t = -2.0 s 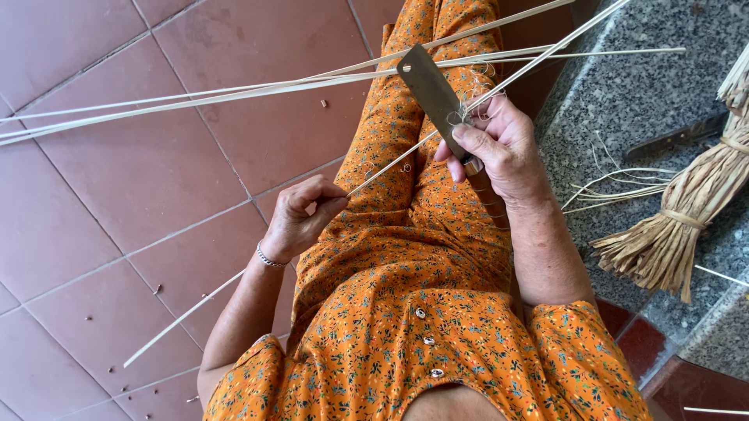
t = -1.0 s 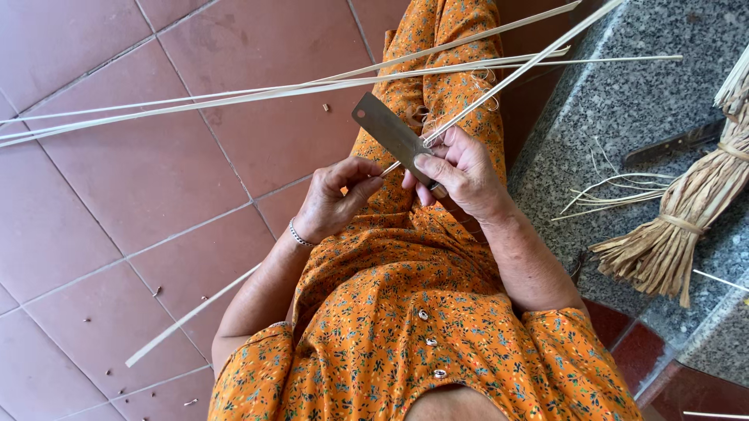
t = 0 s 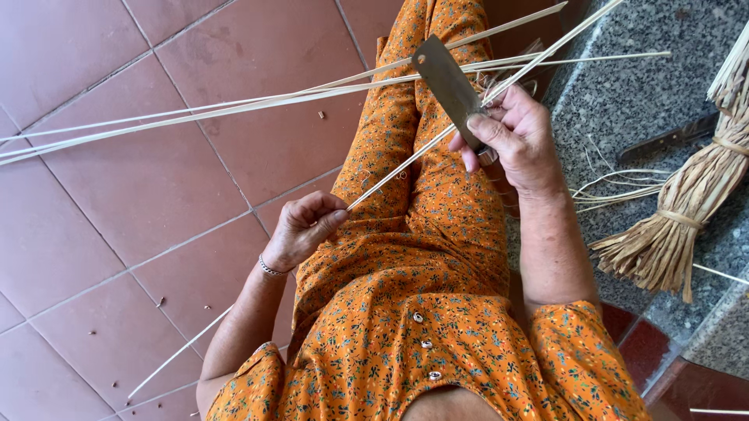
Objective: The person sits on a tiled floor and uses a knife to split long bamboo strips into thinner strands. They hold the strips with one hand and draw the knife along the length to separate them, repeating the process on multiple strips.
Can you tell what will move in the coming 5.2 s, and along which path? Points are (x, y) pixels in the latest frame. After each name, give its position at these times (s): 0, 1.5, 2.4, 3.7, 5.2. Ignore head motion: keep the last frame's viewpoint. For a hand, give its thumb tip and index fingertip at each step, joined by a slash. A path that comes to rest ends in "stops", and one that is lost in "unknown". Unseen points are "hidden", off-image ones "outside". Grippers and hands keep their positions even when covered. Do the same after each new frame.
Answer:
cleaver with wooden handle: (463, 110) (466, 130) (514, 115) (453, 147) (550, 105)
long thin bamboo strip: (374, 188) (387, 182) (388, 186) (394, 190) (353, 189)
left hand: (343, 214)/(344, 211) (379, 186)/(382, 186) (353, 204)/(355, 203) (383, 202)/(379, 199) (318, 212)/(320, 210)
right hand: (474, 116)/(474, 109) (471, 139)/(468, 133) (515, 120)/(511, 115) (460, 153)/(460, 150) (554, 108)/(557, 104)

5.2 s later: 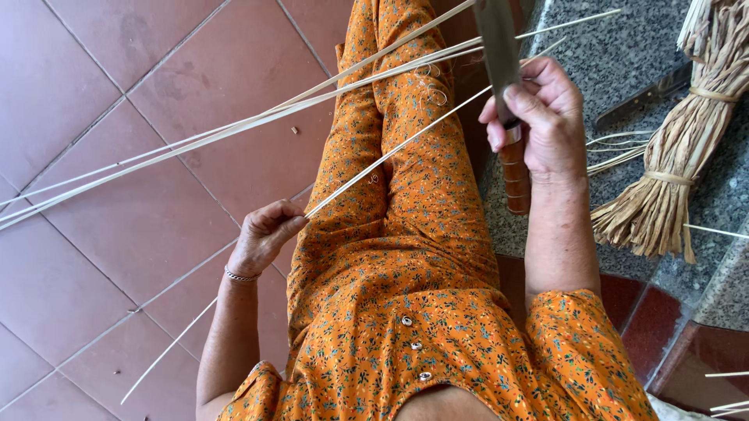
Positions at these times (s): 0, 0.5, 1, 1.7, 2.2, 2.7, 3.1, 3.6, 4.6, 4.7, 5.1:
cleaver with wooden handle: (506, 82) (429, 138) (459, 82) (363, 170) (364, 173) (402, 124) (373, 160) (418, 109) (394, 144) (395, 142) (388, 154)
long thin bamboo strip: (334, 195) (349, 152) (358, 156) (349, 177) (350, 175) (351, 178) (354, 180) (351, 187) (354, 192) (353, 192) (347, 191)
left hand: (302, 223)/(303, 220) (345, 157)/(350, 157) (312, 192)/(327, 193) (352, 185)/(358, 172) (353, 187)/(359, 173) (351, 191)/(356, 179) (352, 194)/(356, 181) (345, 205)/(351, 195) (348, 211)/(353, 199) (346, 212)/(353, 201) (340, 211)/(346, 199)
right hand: (511, 84)/(513, 80) (441, 149)/(427, 116) (467, 85)/(465, 73) (369, 174)/(360, 159) (373, 174)/(362, 160) (407, 132)/(397, 120) (380, 163)/(373, 154) (420, 119)/(409, 110) (402, 148)/(397, 141) (406, 144)/(401, 138) (401, 159)/(389, 133)

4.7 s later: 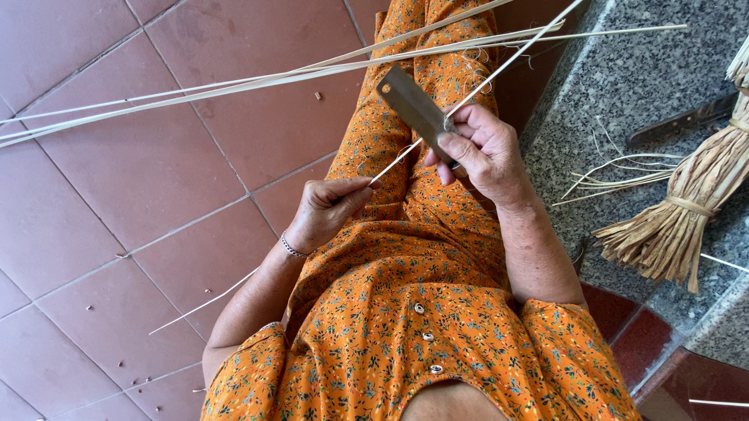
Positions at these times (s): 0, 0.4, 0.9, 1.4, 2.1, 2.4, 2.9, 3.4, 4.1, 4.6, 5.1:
cleaver with wooden handle: (434, 130) (426, 142) (403, 161) (414, 150) (416, 150) (455, 122) (482, 105) (454, 125) (422, 154) (413, 160) (420, 148)
long thin bamboo strip: (379, 175) (372, 173) (395, 164) (396, 168) (391, 169) (391, 169) (391, 171) (389, 163) (416, 159) (415, 145) (399, 163)
left hand: (367, 194)/(375, 184) (360, 192)/(367, 181) (384, 177)/(393, 167) (381, 184)/(392, 178) (371, 186)/(381, 183) (367, 189)/(377, 187) (355, 196)/(366, 193) (367, 181)/(375, 174) (382, 179)/(391, 190) (380, 173)/(390, 177) (378, 183)/(386, 174)
right hand: (447, 134)/(442, 126) (440, 149)/(431, 120) (412, 167)/(401, 152) (432, 153)/(424, 147) (427, 155)/(414, 144) (460, 128)/(449, 126) (492, 111)/(484, 114) (462, 131)/(451, 116) (436, 160)/(424, 144) (423, 168)/(413, 144) (433, 154)/(425, 142)

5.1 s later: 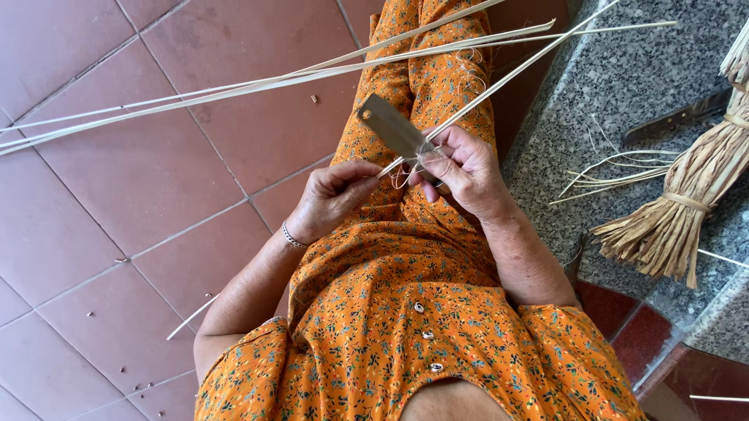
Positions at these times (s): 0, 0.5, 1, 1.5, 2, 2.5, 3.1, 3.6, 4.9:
cleaver with wooden handle: (417, 149) (434, 131) (513, 85) (441, 130) (406, 154) (437, 133) (477, 101) (636, 54) (402, 151)
long thin bamboo strip: (396, 164) (394, 168) (414, 152) (379, 161) (393, 159) (384, 161) (372, 168) (349, 141) (375, 170)
left hand: (374, 183)/(383, 174) (366, 189)/(378, 188) (341, 197)/(351, 199) (343, 186)/(352, 182) (381, 163)/(387, 161) (370, 171)/(371, 174) (361, 176)/(367, 169) (302, 180)/(310, 177) (364, 184)/(364, 178)
right hand: (429, 155)/(421, 142) (449, 135)/(444, 130) (516, 99)/(511, 105) (444, 137)/(439, 123) (415, 161)/(408, 146) (446, 142)/(437, 117) (486, 108)/(481, 103) (663, 23)/outside (413, 160)/(404, 147)

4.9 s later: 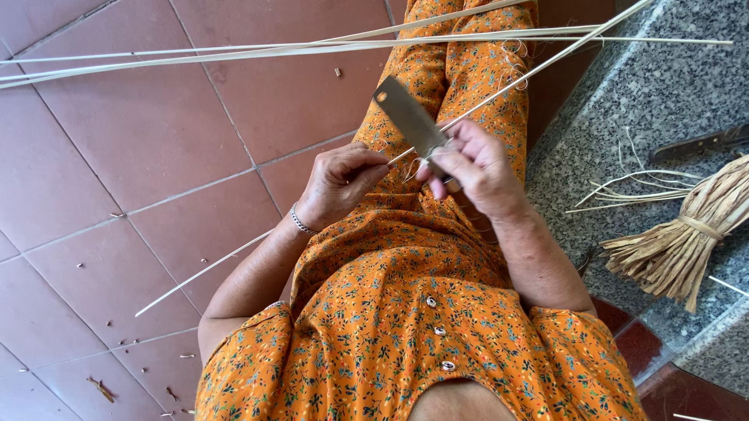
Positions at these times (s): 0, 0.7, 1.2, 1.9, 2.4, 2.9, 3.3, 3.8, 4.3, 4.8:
cleaver with wooden handle: (428, 141) (478, 116) (515, 91) (443, 131) (492, 107) (521, 86) (539, 83) (548, 69) (419, 143) (469, 115)
long thin bamboo strip: (398, 158) (399, 163) (387, 163) (392, 167) (386, 170) (383, 162) (396, 147) (332, 145) (396, 150) (388, 158)
left hand: (384, 171)/(385, 165) (370, 185)/(370, 176) (345, 191)/(346, 183) (385, 180)/(386, 169) (358, 197)/(360, 184) (343, 194)/(344, 183) (329, 181)/(330, 171) (321, 161)/(324, 157) (390, 160)/(390, 152) (359, 179)/(363, 171)
right hand: (439, 152)/(431, 137) (485, 125)/(481, 112) (525, 100)/(526, 91) (457, 142)/(452, 130) (501, 118)/(498, 103) (530, 99)/(532, 91) (546, 92)/(549, 86) (549, 87)/(554, 23) (430, 149)/(426, 131) (479, 122)/(479, 107)

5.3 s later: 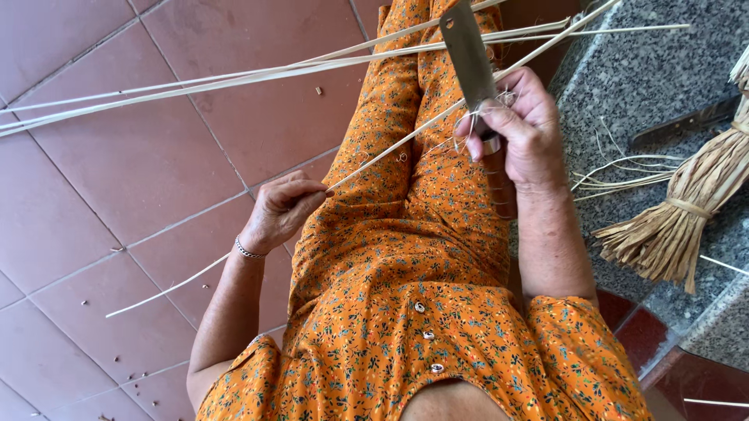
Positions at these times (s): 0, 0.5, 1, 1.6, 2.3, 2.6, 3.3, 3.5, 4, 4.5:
cleaver with wooden handle: (480, 92) (395, 160) (520, 64) (380, 176) (414, 139) (452, 105) (393, 163) (425, 135) (453, 111) (408, 154)
long thin bamboo strip: (365, 167) (371, 159) (374, 157) (380, 159) (372, 171) (376, 167) (376, 174) (376, 174) (366, 177) (376, 176)
left hand: (324, 196)/(326, 192) (368, 168)/(368, 159) (314, 190)/(328, 202) (362, 182)/(366, 172) (351, 199)/(352, 190) (336, 208)/(336, 201) (368, 187)/(373, 174) (359, 196)/(362, 186) (330, 211)/(333, 201) (371, 187)/(375, 174)
right hand: (484, 103)/(489, 90) (405, 165)/(391, 144) (523, 61)/(522, 46) (387, 179)/(378, 164) (422, 148)/(417, 131) (457, 116)/(458, 101) (406, 169)/(399, 154) (431, 146)/(428, 129) (465, 119)/(464, 97) (417, 160)/(415, 145)

